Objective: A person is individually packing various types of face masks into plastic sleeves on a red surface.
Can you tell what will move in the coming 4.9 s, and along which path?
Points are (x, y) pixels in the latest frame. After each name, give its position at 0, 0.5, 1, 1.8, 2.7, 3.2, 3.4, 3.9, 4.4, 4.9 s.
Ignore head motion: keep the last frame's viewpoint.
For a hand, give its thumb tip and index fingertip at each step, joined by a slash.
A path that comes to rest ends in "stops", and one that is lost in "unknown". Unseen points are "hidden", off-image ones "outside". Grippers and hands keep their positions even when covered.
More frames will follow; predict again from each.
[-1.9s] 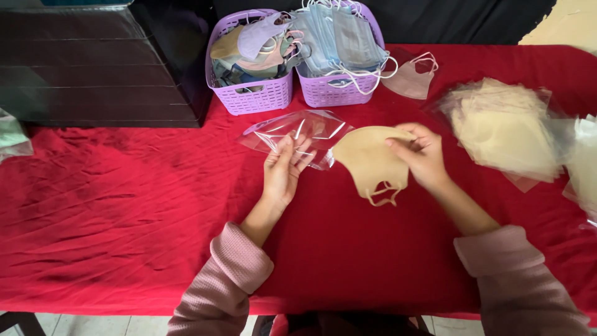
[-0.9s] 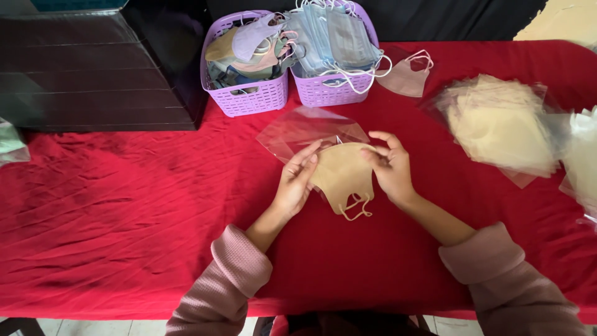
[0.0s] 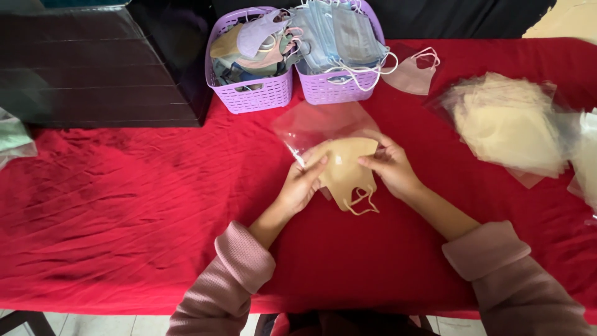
beige folded face mask: (345, 166) (339, 153) (347, 150) (350, 152) (347, 148) (349, 146) (351, 151) (353, 144) (352, 142) (343, 135)
clear square plastic sleeve: (326, 143) (323, 141) (331, 141) (336, 143) (339, 148) (344, 148) (344, 151) (347, 148) (348, 146) (343, 142)
left hand: (324, 158)/(329, 141) (323, 154)/(325, 148) (335, 163)/(334, 152) (329, 160)/(334, 161) (346, 176)/(349, 176) (320, 156)/(321, 154) (319, 152)/(323, 155) (326, 158)/(324, 156) (336, 165)/(331, 159) (323, 154)/(322, 153)
right hand: (358, 160)/(363, 128) (347, 157)/(357, 133) (353, 156)/(366, 133) (354, 161)/(360, 158) (359, 161)/(365, 155) (352, 155)/(361, 148) (345, 162)/(352, 153) (353, 158)/(362, 155) (354, 156)/(362, 152) (355, 146)/(362, 146)

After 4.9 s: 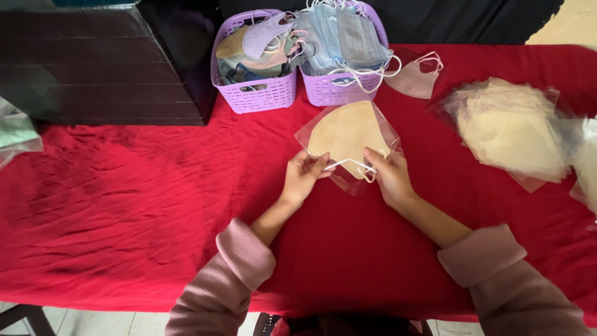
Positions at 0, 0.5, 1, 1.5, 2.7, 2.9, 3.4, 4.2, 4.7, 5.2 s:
beige folded face mask: (349, 136) (347, 137) (344, 137) (356, 125) (436, 54) stops
clear square plastic sleeve: (348, 143) (348, 148) (344, 148) (355, 135) (427, 59) stops
lavender folded face mask: (264, 35) (264, 35) (264, 35) (264, 35) (264, 35) (264, 35) (274, 26) (327, 138) (322, 141) (364, 171)
clear square plastic sleeve: hidden hidden hidden hidden hidden hidden hidden (479, 98) (390, 146) (374, 161)
left hand: (328, 154)/(327, 154) (326, 153)/(326, 154) (324, 153)/(325, 155) (317, 147)/(309, 141) (278, 64)/(271, 56) (283, 57)/(277, 54) (267, 51)/(266, 37) (314, 124)/(316, 105) (318, 136)/(311, 118) (356, 169)/(354, 133)
right hand: (360, 147)/(367, 148) (360, 152)/(368, 157) (362, 153)/(372, 154) (381, 143)/(383, 134) (441, 130)/(446, 119) (444, 131)/(447, 123) (467, 142)/(487, 132) (486, 108)/(493, 109) (382, 183)/(384, 176) (389, 171)/(403, 149)

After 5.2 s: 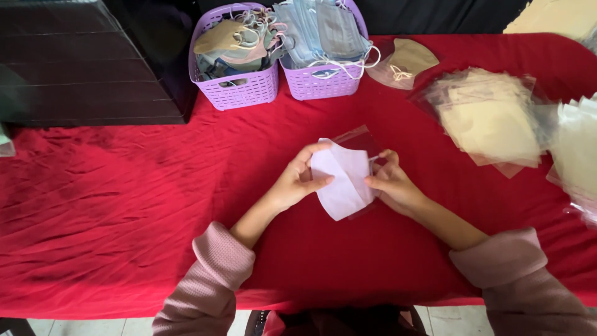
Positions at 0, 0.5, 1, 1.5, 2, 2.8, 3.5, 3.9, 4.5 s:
lavender folded face mask: (341, 179) (389, 142) (392, 130) (351, 132) (354, 159) (349, 172) (344, 171) stops
clear square plastic sleeve: (353, 168) (354, 169) (340, 175) (345, 187) (342, 190) (341, 190) (338, 189) (335, 190) (333, 186)
left hand: (332, 179)/(329, 142) (333, 167)/(314, 155) (323, 158)/(321, 148) (328, 168)/(326, 156) (331, 174)/(331, 162) (327, 162)/(331, 152) (329, 160)/(331, 147) (328, 163)/(329, 148) (326, 161)/(324, 152)
right hand: (367, 178)/(380, 154) (401, 143)/(402, 138) (400, 133)/(405, 117) (360, 122)/(369, 126) (364, 149)/(380, 147) (350, 169)/(342, 142) (347, 172)/(349, 159) (345, 169)/(353, 162) (355, 161)/(353, 150)

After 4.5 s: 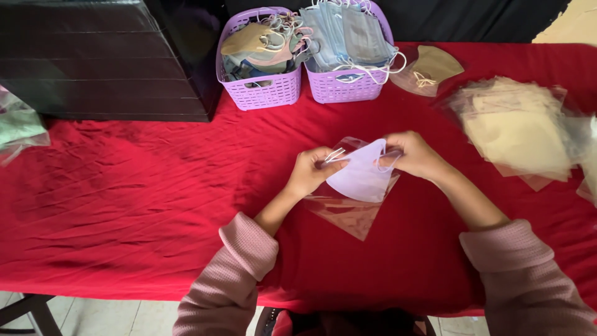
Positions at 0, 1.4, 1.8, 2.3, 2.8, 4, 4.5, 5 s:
lavender folded face mask: (361, 175) (366, 184) (365, 192) (362, 185) (359, 187) (372, 139) (367, 143) (367, 146)
clear square plastic sleeve: (353, 189) (353, 194) (354, 200) (353, 189) (352, 192) (368, 136) (355, 141) (358, 145)
left hand: (347, 164)/(346, 155) (352, 174)/(356, 158) (352, 179)/(356, 160) (347, 175)/(347, 157) (349, 175)/(349, 163) (340, 152)/(302, 165) (353, 165)/(346, 162) (357, 169)/(349, 162)
right hand: (376, 166)/(374, 154) (374, 170)/(372, 159) (371, 188)/(369, 178) (367, 175)/(370, 165) (367, 174)/(367, 169) (375, 140)/(379, 136) (360, 151)/(370, 147) (373, 148)/(375, 146)

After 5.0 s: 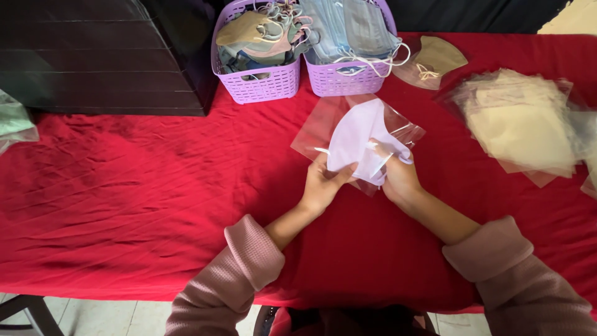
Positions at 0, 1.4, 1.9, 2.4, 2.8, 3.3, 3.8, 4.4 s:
lavender folded face mask: (365, 140) (369, 132) (371, 130) (374, 128) (378, 128) (364, 126) (362, 126) (346, 124)
clear square plastic sleeve: (355, 138) (357, 129) (361, 131) (366, 132) (367, 131) (360, 130) (362, 134) (352, 134)
left hand: (355, 164)/(346, 156) (351, 162)/(344, 150) (354, 163)/(349, 153) (358, 168)/(359, 163) (353, 162)/(354, 158) (336, 148)/(340, 151) (346, 154)/(345, 158) (336, 148)/(335, 150)
right hand: (371, 141)/(373, 139) (356, 149)/(360, 137) (360, 150)/(362, 148) (363, 138)/(366, 134) (368, 147)/(359, 151) (364, 142)/(367, 132) (360, 142)/(371, 146) (373, 132)/(371, 135)

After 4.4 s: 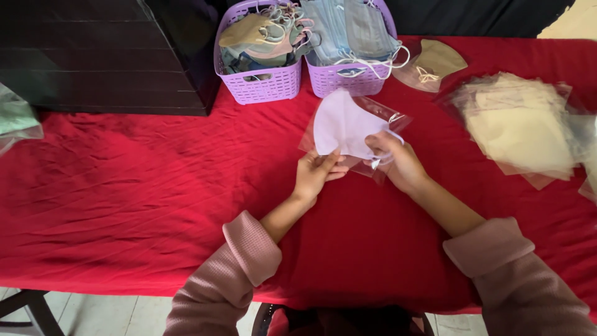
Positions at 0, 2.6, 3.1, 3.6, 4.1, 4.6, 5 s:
lavender folded face mask: (347, 126) (422, 51) stops
clear square plastic sleeve: (354, 135) (420, 60) stops
long clear sleeve with white header: hidden hidden hidden (591, 63) (369, 144) (308, 140) (313, 146)
right hand: (374, 133)/(372, 137) (423, 123)/(426, 124) (579, 166)/(596, 164) (587, 109)/(593, 92) (351, 159)/(349, 154) (377, 146)/(380, 138) (383, 48)/(384, 44)

